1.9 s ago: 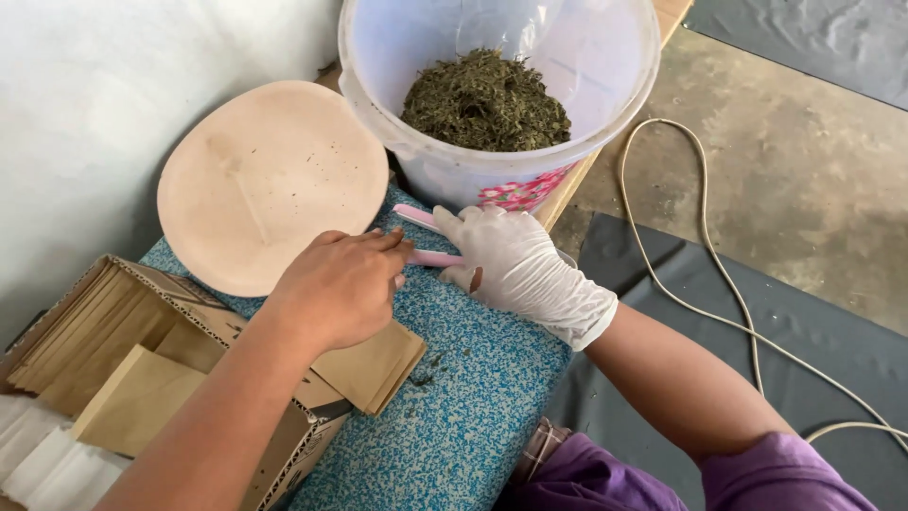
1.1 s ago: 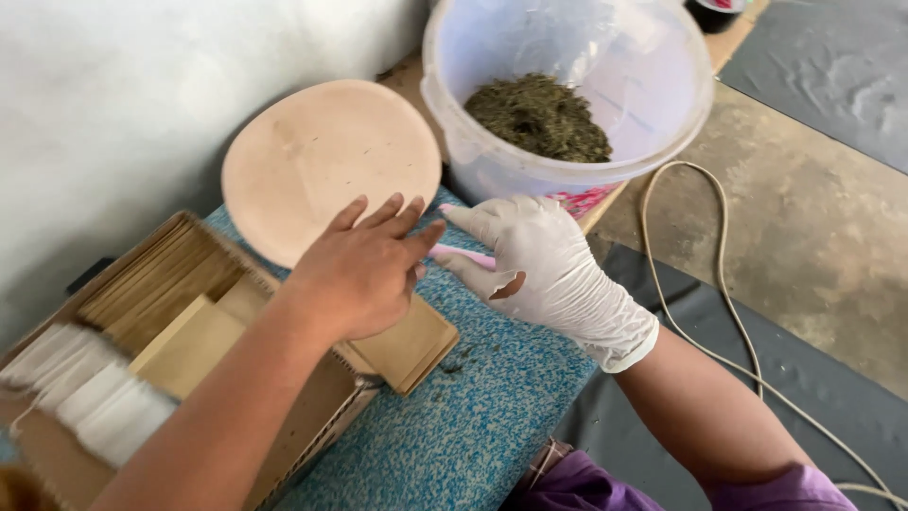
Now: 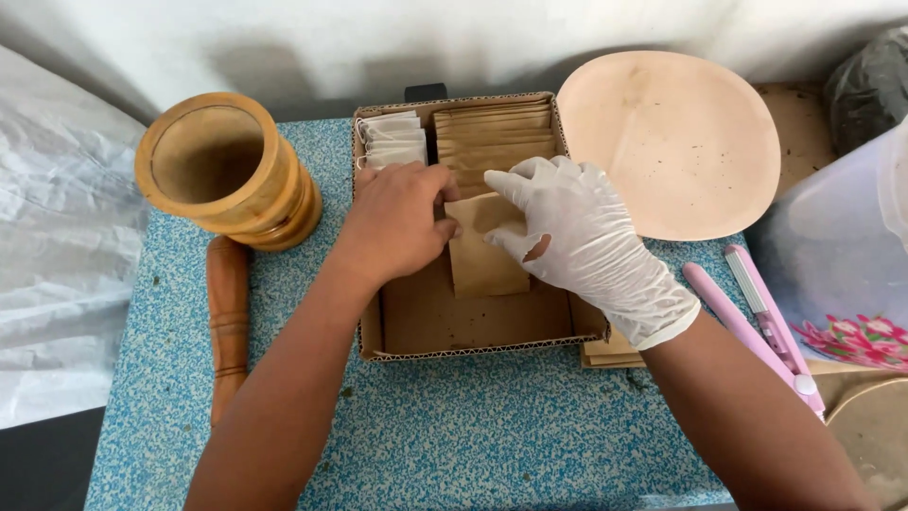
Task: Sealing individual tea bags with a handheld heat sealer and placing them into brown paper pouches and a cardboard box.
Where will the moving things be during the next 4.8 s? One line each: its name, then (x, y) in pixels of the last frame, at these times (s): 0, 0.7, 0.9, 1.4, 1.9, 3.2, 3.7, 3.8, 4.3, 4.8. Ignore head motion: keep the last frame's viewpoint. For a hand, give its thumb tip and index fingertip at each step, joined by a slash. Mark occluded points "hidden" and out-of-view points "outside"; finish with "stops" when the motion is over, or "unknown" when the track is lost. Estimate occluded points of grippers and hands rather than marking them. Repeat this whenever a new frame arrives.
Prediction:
brown paper pouch: (487, 244) (503, 213) (506, 218) (494, 240) (492, 225) (491, 233) (458, 247) stops
left hand: (458, 228)/(450, 207) (471, 232)/(454, 206) (467, 212)/(469, 201) (479, 256)/(481, 193) (462, 237)/(456, 193) (461, 234)/(460, 191) (389, 226)/(388, 198) (389, 229)/(384, 203) (392, 226)/(384, 203) (408, 211)/(408, 212)
right hand: (494, 232)/(495, 180) (510, 204)/(508, 157) (525, 221)/(527, 144) (532, 241)/(541, 218) (526, 217)/(536, 196) (521, 230)/(535, 200) (469, 231)/(470, 206) (465, 233)/(461, 207) (469, 234)/(469, 204) (473, 233)/(474, 203)

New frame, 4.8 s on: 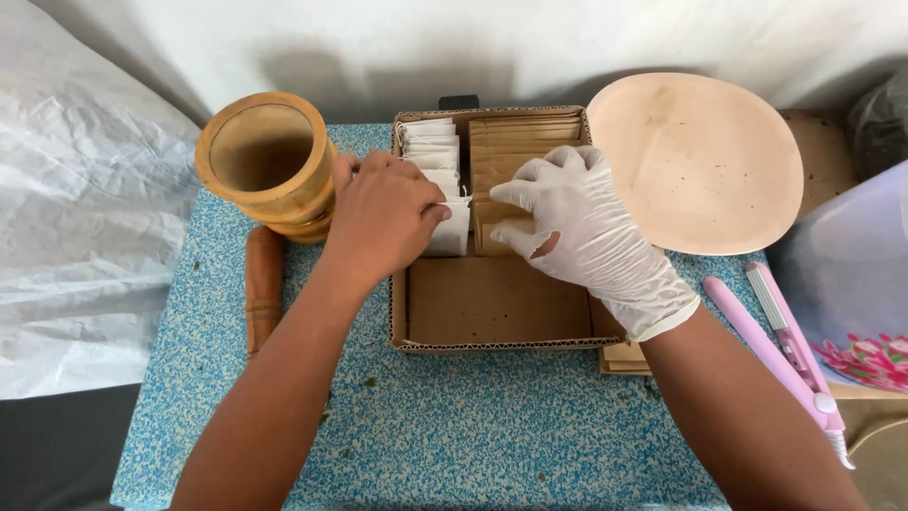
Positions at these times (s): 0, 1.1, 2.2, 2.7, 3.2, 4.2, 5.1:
white tea bag: (448, 227) (452, 239) (480, 215) (514, 230) (526, 256) (527, 248) (538, 243)
left hand: (440, 208)/(440, 211) (444, 224)/(442, 227) (483, 226)/(477, 193) (486, 247)/(479, 208) (494, 262)/(492, 234) (487, 263)/(489, 237) (782, 371)/(816, 275)
right hand: (500, 232)/(503, 205) (502, 237)/(499, 203) (516, 199)/(485, 164) (542, 216)/(520, 175) (544, 241)/(527, 211) (542, 232)/(530, 202) (790, 304)/(797, 307)

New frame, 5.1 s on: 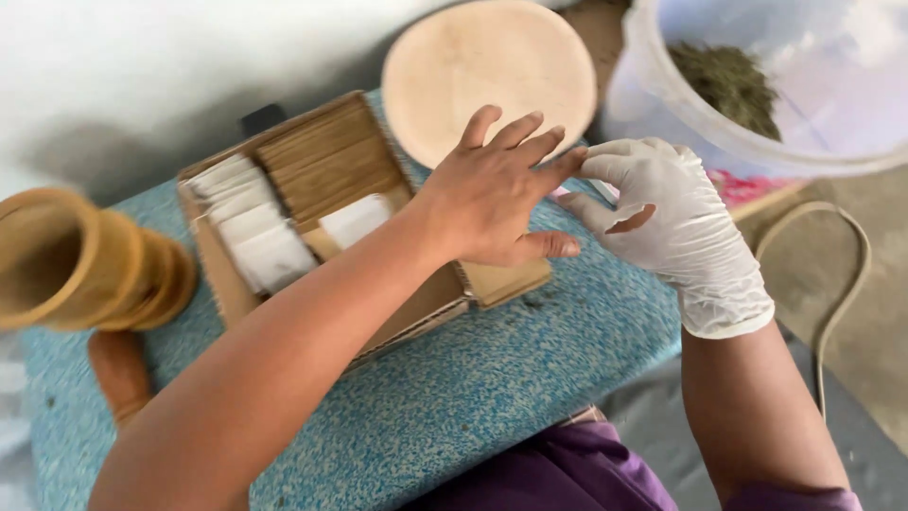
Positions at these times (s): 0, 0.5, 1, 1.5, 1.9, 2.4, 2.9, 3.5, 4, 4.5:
pink handheld heat sealer: (596, 199) (631, 229) (619, 209) (410, 149) (362, 172) (378, 171) (363, 176) (344, 174) (345, 185) (343, 188)
white tea bag: (356, 223) (356, 223) (356, 223) (356, 223) (356, 223) (342, 235) (322, 235) (309, 234) stops
left hand: (579, 250)/(580, 153) (577, 226)/(605, 190) (554, 208)/(582, 165) (344, 223)/(304, 137) (328, 244)/(297, 234) (309, 228)/(302, 232) (286, 229)/(283, 236) (275, 236)/(235, 231) (271, 230)/(217, 238) (299, 239)/(243, 225)
right hand: (564, 189)/(574, 188) (608, 240)/(624, 194) (593, 223)/(597, 154) (407, 178)/(390, 144) (347, 201)/(326, 152) (356, 201)/(341, 153) (338, 201)/(323, 158) (325, 192)/(310, 161) (322, 204)/(308, 171) (316, 200)/(305, 175)

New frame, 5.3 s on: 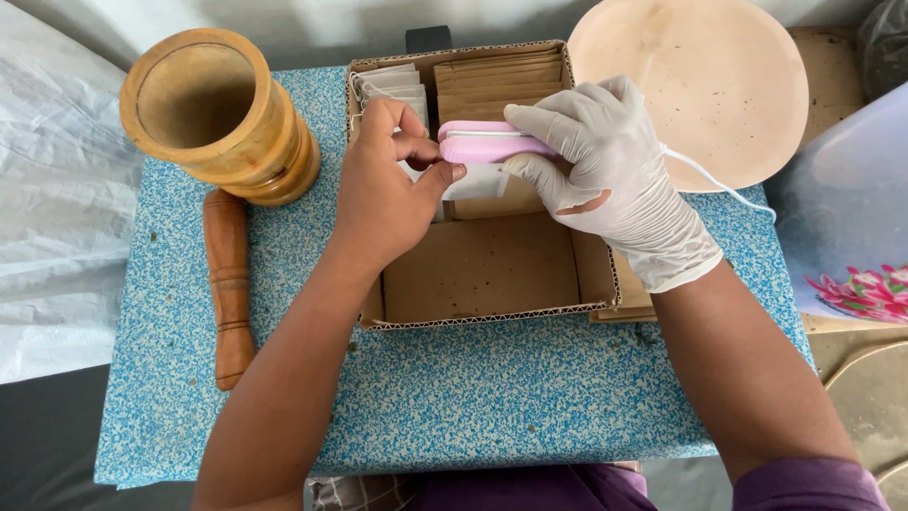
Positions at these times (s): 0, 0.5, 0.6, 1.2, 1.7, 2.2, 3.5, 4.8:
left hand: (461, 167)/(416, 142) (462, 169)/(417, 141) (463, 171)/(427, 129) (469, 162)/(451, 140) (463, 160)/(448, 134) (460, 161)/(449, 128) (454, 155)/(437, 129) (456, 157)/(443, 136)
right hand: (506, 146)/(510, 115) (516, 143)/(508, 117) (520, 141)/(509, 120) (499, 175)/(496, 93) (481, 179)/(481, 93) (478, 190)/(485, 100) (482, 158)/(504, 79) (475, 164)/(496, 77)

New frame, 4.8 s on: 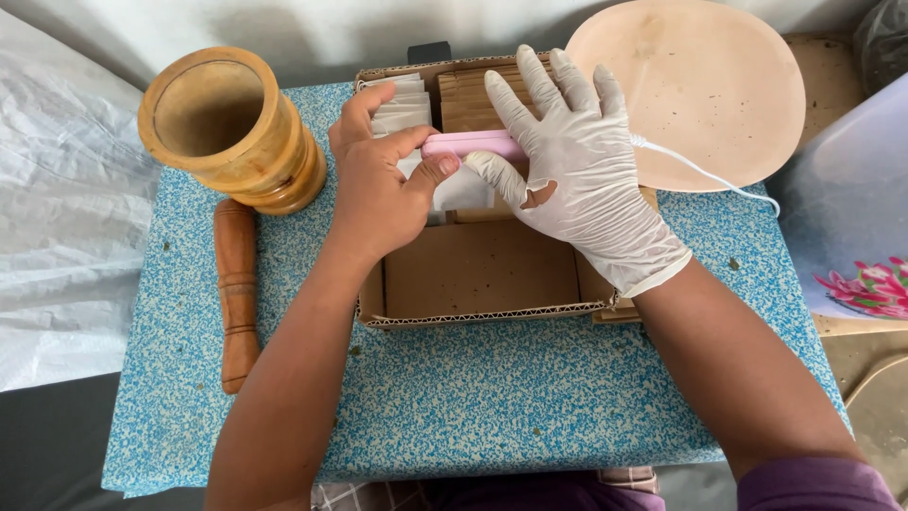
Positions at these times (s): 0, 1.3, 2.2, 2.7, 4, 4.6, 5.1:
right hand: (474, 162)/(493, 79) (476, 163)/(497, 86) (474, 167)/(496, 90) (473, 167)/(496, 89) (489, 151)/(494, 101) (488, 152)/(495, 99) (482, 149)/(499, 97)

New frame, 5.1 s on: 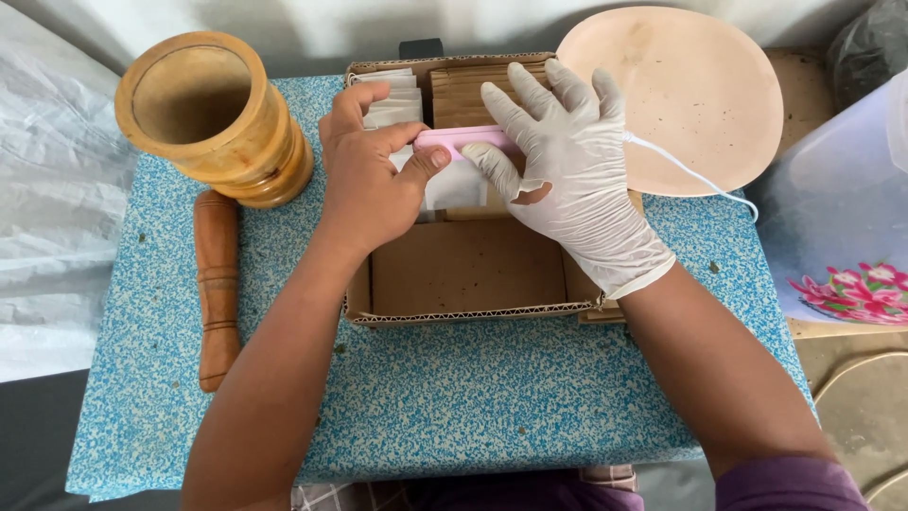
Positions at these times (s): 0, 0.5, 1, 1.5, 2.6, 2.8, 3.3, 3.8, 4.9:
left hand: (446, 151)/(430, 133) (445, 152)/(431, 135) (445, 152)/(431, 135) (449, 157)/(440, 141) (461, 161)/(465, 123) (455, 160)/(449, 158) (451, 159)/(442, 165) (450, 156)/(440, 173) (448, 165)/(446, 157)
right hand: (473, 148)/(491, 96) (477, 147)/(502, 133) (476, 149)/(487, 100) (479, 149)/(487, 104) (463, 159)/(508, 146) stops

